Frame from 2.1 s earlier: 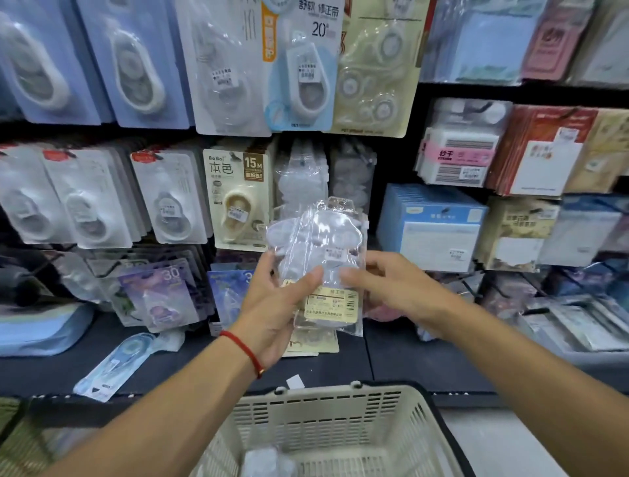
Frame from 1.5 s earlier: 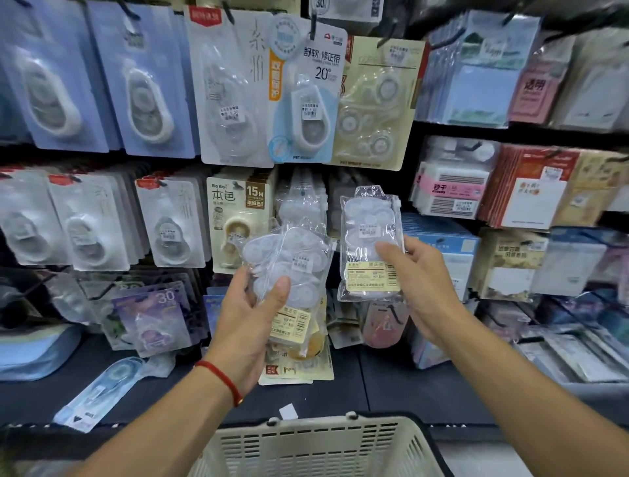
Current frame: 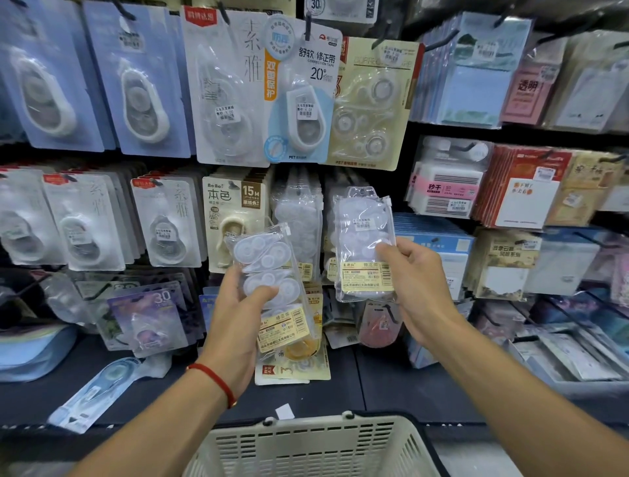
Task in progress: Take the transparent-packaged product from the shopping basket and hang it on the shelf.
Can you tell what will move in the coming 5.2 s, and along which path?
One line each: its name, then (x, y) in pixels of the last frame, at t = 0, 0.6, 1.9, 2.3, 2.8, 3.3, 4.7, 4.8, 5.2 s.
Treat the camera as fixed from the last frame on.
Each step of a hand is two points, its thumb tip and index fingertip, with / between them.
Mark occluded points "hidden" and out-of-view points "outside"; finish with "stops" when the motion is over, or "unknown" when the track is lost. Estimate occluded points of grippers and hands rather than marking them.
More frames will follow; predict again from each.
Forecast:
clear correction tape multipack with yellow label: (365, 246) (350, 221) hidden hidden hidden hidden hidden hidden hidden
clear correction tape multipack with yellow label: (272, 287) (299, 289) (364, 242) (348, 222) stops
clear correction tape multipack with yellow label: outside outside outside outside outside outside (346, 451) (351, 419) (347, 344)
clear correction tape multipack with yellow label: hidden hidden hidden hidden hidden hidden (301, 450) (297, 426) (306, 340)
left hand: (275, 286)/(265, 254) (295, 290)/(283, 258) (332, 333)/(342, 266) (297, 298)/(301, 250) (271, 332)/(297, 301) outside outside/(303, 445) (309, 456)/(308, 419) (317, 339)/(318, 314)
right hand: (374, 249)/(364, 255) (331, 274)/(333, 264) (379, 239)/(362, 237) (337, 263)/(339, 229) (334, 272)/(331, 258) outside (326, 393)/(312, 401) (356, 333)/(328, 354) (343, 329)/(317, 314)

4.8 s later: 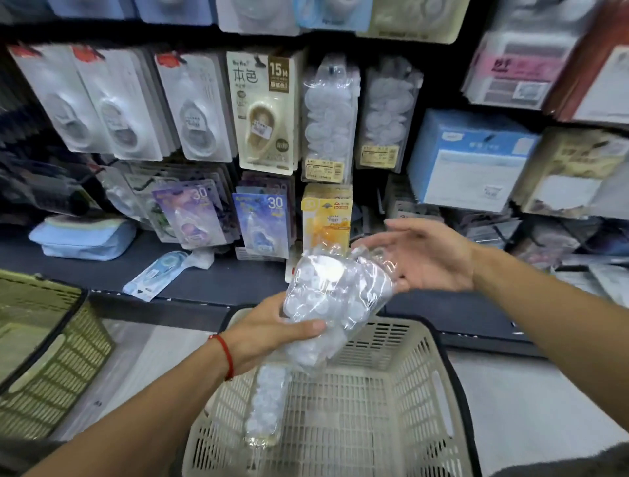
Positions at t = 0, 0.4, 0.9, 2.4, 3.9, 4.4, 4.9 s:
clear correction tape multipack with yellow label: (362, 290) (361, 219) (379, 177) (366, 134) hidden hidden hidden
clear correction tape multipack with yellow label: (316, 307) (325, 236) (323, 202) (298, 172) (394, 151) (390, 132) (390, 132)
left hand: (324, 329)/(327, 304) (338, 225)/(343, 210) (345, 181)/(358, 180) (331, 167)/(302, 146) (356, 199)/(359, 148) (321, 212)/(342, 167) (220, 376)/(224, 319)
right hand: (380, 229)/(350, 251) (366, 222)/(342, 211) (350, 186)/(378, 182) (366, 153)/(368, 162) (417, 131)/(425, 120) (379, 185)/(372, 144) (294, 356)/(298, 362)

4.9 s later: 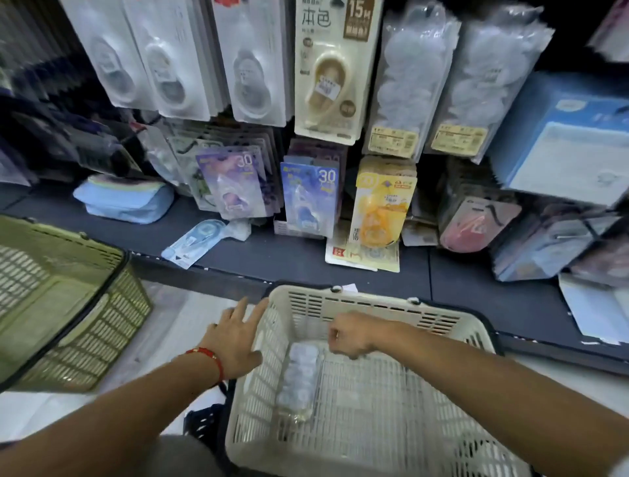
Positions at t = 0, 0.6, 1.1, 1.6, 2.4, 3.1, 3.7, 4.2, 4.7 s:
clear correction tape multipack with yellow label: (300, 379) (299, 378) (300, 386) (408, 312) (493, 190) (542, 76) (554, 83) (543, 85) hidden
clear correction tape multipack with yellow label: hidden hidden hidden (341, 264) (363, 202) (388, 134) (388, 123) (397, 125) (504, 112)
left hand: (259, 353)/(265, 295) (273, 356)/(261, 295) (271, 358)/(263, 299) (333, 259)/(327, 239) (448, 218)/(453, 204) (392, 152)/(386, 134) (381, 142)/(391, 128) (386, 142)/(399, 120) (466, 173)/(470, 106)
right hand: (335, 341)/(339, 347) (297, 380)/(325, 369) (296, 381)/(305, 376) (400, 293)/(387, 292) (486, 178)/(462, 165) (538, 83)/(513, 94) (553, 79)/(528, 86) (543, 91)/(548, 78) (558, 91)/(531, 112)

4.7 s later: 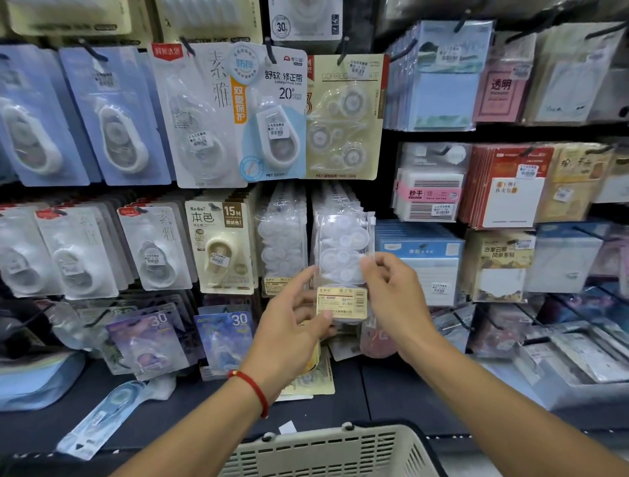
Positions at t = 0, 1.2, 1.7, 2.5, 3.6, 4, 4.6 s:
clear correction tape multipack with yellow label: (343, 266) (339, 245) (339, 235) (345, 248) stops
left hand: (328, 314)/(317, 266) (296, 298)/(305, 255) (328, 271)/(313, 215) (276, 280)/(270, 221) (204, 277)/(194, 227) (134, 282)/(124, 236) (117, 289)/(116, 249)
right hand: (365, 253)/(356, 266) (353, 288)/(346, 251) (344, 244)/(356, 208) (308, 274)/(299, 228) (244, 277)/(242, 215) (188, 288)/(176, 240) (167, 269)/(151, 231)

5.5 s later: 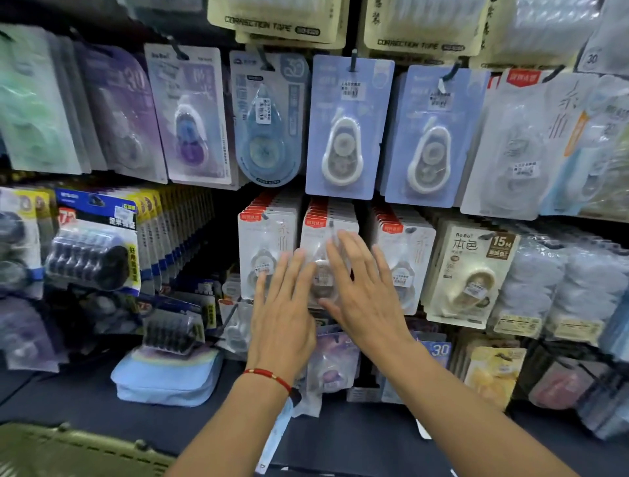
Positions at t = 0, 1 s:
left hand: (296, 310)/(308, 255) (264, 301)/(261, 248)
right hand: (327, 296)/(341, 240) (314, 301)/(318, 248)

